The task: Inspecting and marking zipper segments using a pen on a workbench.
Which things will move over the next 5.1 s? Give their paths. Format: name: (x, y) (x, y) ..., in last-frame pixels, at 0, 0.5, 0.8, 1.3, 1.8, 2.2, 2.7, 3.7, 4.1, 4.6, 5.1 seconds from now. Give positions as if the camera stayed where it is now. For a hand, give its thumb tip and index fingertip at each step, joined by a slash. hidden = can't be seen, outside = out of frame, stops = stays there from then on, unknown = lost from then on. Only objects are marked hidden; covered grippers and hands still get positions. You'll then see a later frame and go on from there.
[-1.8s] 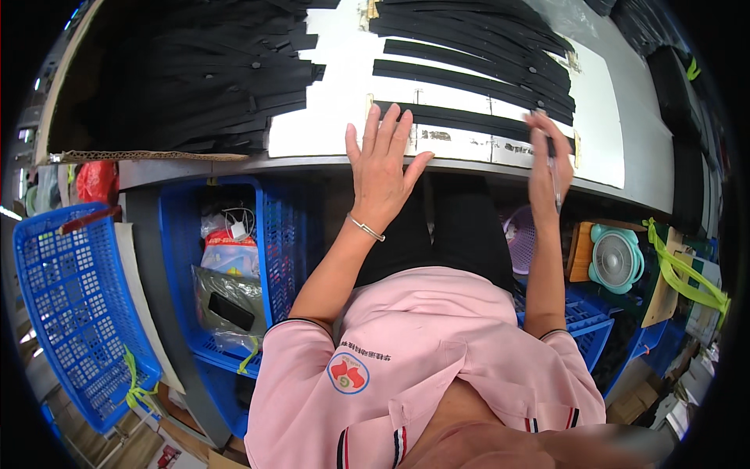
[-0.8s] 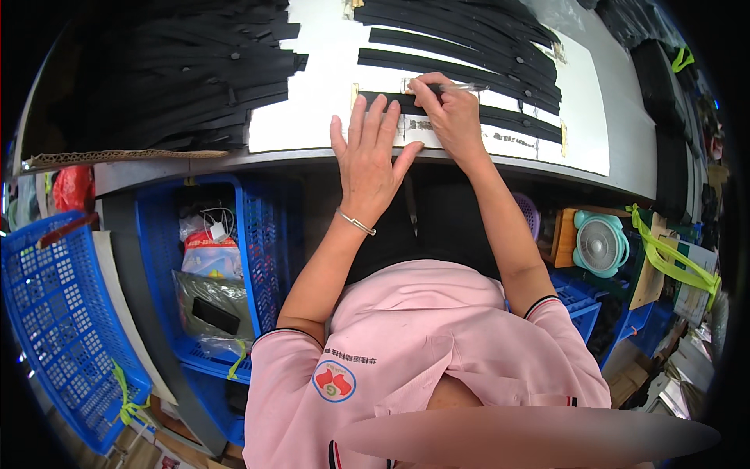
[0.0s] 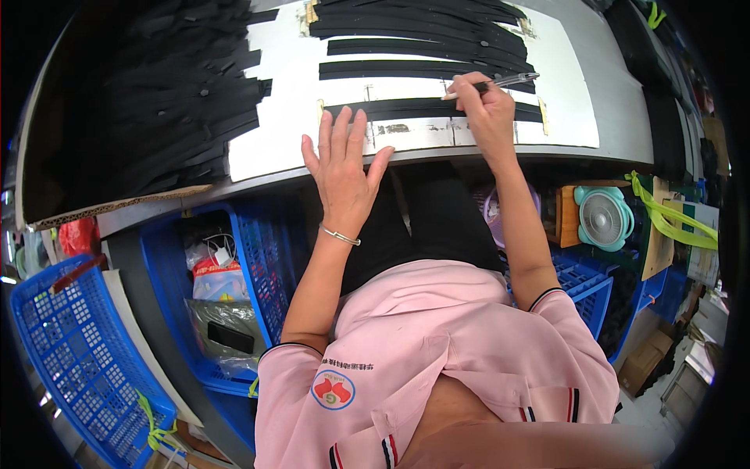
clear pen with black grip: (492, 84) (487, 89) (481, 88) (476, 95) (553, 97) (543, 98) (535, 101) (556, 111) (519, 110) (518, 105) (510, 106)
black zipper segment: (431, 108) (441, 108) (448, 107) (448, 107) (456, 106) (444, 108) (445, 106) (452, 74) (430, 66) stops
left hand: (389, 151)/(363, 117) (386, 153)/(361, 117) (436, 124)/(432, 106) (437, 118)/(435, 112) (432, 117)/(431, 112) (490, 115)/(491, 107) (495, 114)/(498, 108) (413, 65)/(386, 29) (251, 89)/(219, 83) (273, 113)/(264, 91) (275, 109)/(267, 102)
right hand: (453, 81)/(446, 88) (456, 85)/(452, 93) (454, 85)/(450, 92) (453, 94)/(453, 106) (528, 88)/(518, 97) (520, 90)/(510, 98) (515, 92)/(510, 99) (532, 97)/(522, 98) (500, 90)/(501, 69) (501, 87)/(511, 64) (494, 93)/(501, 73)

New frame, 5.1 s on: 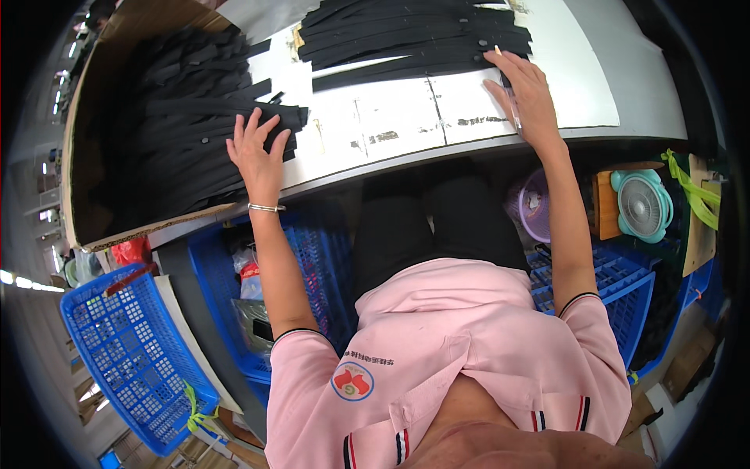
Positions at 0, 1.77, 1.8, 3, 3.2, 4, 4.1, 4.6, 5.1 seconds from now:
clear pen with black grip: (509, 91) (492, 109) (493, 112) (553, 133) (482, 98) (402, 96) (404, 96) (401, 100) (483, 82)
black zipper segment: (416, 67) (438, 30) (439, 29) (424, 33) stops
black zipper segment: (217, 117) (330, 131) (330, 131) (424, 108) (420, 108) (440, 107) (443, 106) (443, 106) (426, 109)
pile of black zippers: (410, 29) (413, 0) outside (414, 11) stops
left hand: (285, 130)/(277, 125) (435, 32)/(411, 5) (432, 32)/(408, 5) (387, 153)/(358, 123) stops
right hand: (489, 81)/(492, 58) (472, 107)/(466, 79) (471, 108)/(467, 81) (531, 104)/(529, 90) (441, 94)/(435, 86) (370, 109)/(377, 110) (370, 107)/(376, 110) (373, 119)/(378, 122) (448, 84)/(451, 90)

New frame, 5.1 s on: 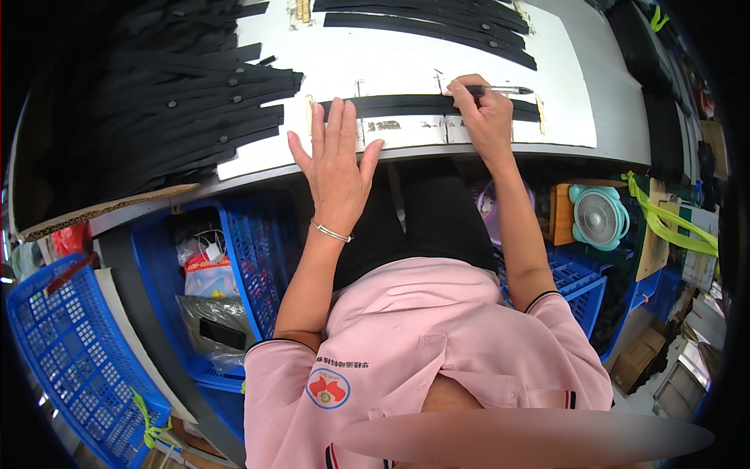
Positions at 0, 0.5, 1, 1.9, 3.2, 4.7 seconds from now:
clear pen with black grip: (489, 89) (480, 90) (482, 95) (548, 103) (555, 118) (466, 152)
black zipper segment: (428, 104) (428, 105) (437, 104) (466, 106) (434, 105) (430, 59)
left hand: (379, 145)/(349, 106) (420, 133)/(409, 102) (432, 112)/(432, 106) (456, 111)/(457, 106) (466, 130)/(463, 104) (449, 124)/(450, 83)
right hand: (454, 84)/(454, 90) (447, 88)/(450, 94) (450, 96)/(448, 102) (519, 93)/(511, 95) (528, 106)/(520, 111) (459, 125)/(464, 105)

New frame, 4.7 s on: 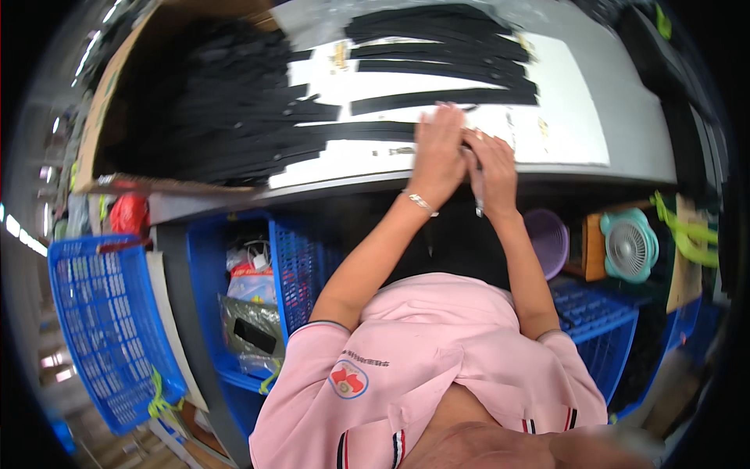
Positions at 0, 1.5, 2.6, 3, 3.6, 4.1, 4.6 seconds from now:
clear pen with black grip: (478, 176) (424, 110) (415, 121) (488, 111) (480, 114) (477, 117) (546, 116)
black zipper segment: (352, 131) (462, 130) (461, 132) (446, 135) stops
left hand: (464, 152)/(460, 115) (403, 162)/(383, 135) (404, 163)/(380, 136) (400, 165)/(377, 137) (459, 164)/(446, 134) (455, 163)/(445, 136) (451, 162)/(445, 135)
right hand: (472, 152)/(473, 133) (397, 115)/(396, 120) (394, 133)/(396, 136) (459, 111)/(456, 116) (456, 114)/(454, 117) (455, 122)/(456, 128) (517, 113)/(508, 121)

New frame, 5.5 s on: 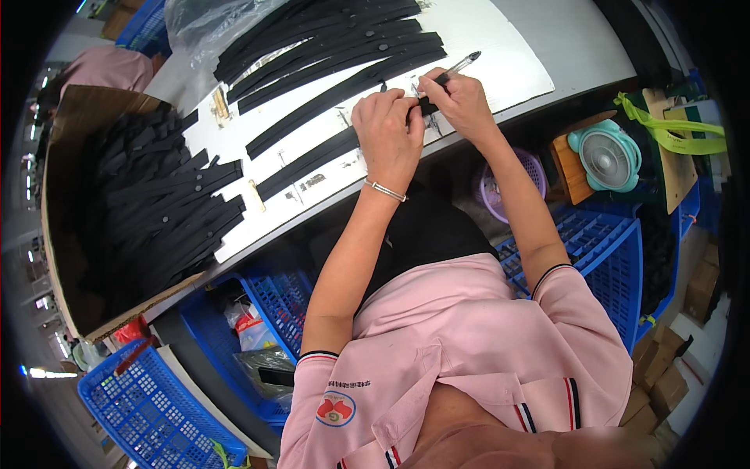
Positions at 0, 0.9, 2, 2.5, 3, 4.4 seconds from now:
clear pen with black grip: (449, 74) (459, 77) (482, 70) (484, 70) (422, 156) (321, 131)
black zipper segment: (352, 138) (355, 137) (344, 91) stops
black zipper segment: hidden hidden (168, 194) (178, 181) (290, 166) (361, 133)
left hand: (416, 110)/(413, 103) (417, 120)/(411, 100) (232, 178)/(224, 167) (256, 155)/(253, 154) (393, 150)/(374, 115) (321, 191)/(290, 172)
right hand: (426, 82)/(425, 89) (436, 90)/(435, 98) (449, 72)/(442, 81) (447, 71)/(438, 73) (408, 138)/(402, 111) (294, 152)/(300, 150)

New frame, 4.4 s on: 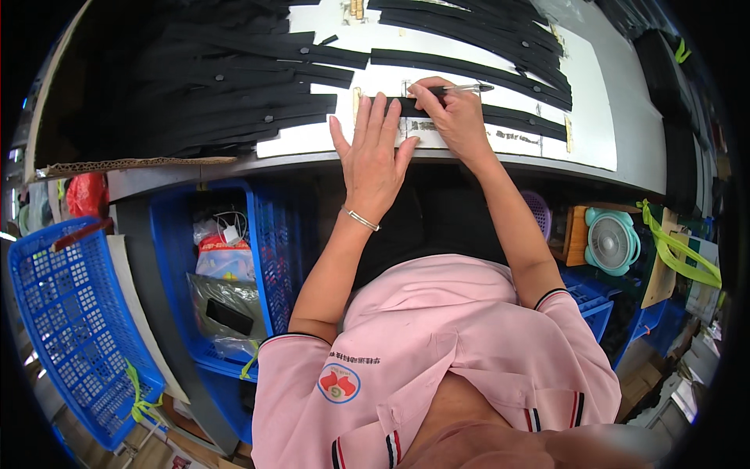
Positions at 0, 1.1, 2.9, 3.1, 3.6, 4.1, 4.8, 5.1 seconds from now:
clear pen with black grip: (450, 89) (500, 100) (568, 116) (575, 119) (562, 116) (558, 117) (540, 120) (536, 94)
black zipper segment: (478, 70) (478, 70) (478, 70) (478, 70) (478, 70) (478, 70) (478, 70) (473, 52)
black zipper segment: (485, 114) (456, 111) (471, 112) (476, 112) (464, 112) (465, 111) (453, 102) (461, 60)
left hand: (412, 140)/(396, 105) (411, 141)/(395, 104) (463, 117)/(462, 113) (469, 117)/(470, 112) (525, 127)/(526, 121) (524, 125)/(525, 120) (317, 72)/(324, 45) (308, 56)/(306, 42)
right hand: (414, 90)/(414, 92) (462, 94)/(455, 99) (536, 107)/(525, 114) (555, 106)/(543, 114) (543, 106)/(535, 113) (538, 113)/(532, 121) (521, 108)/(534, 98) (511, 81)/(532, 73)

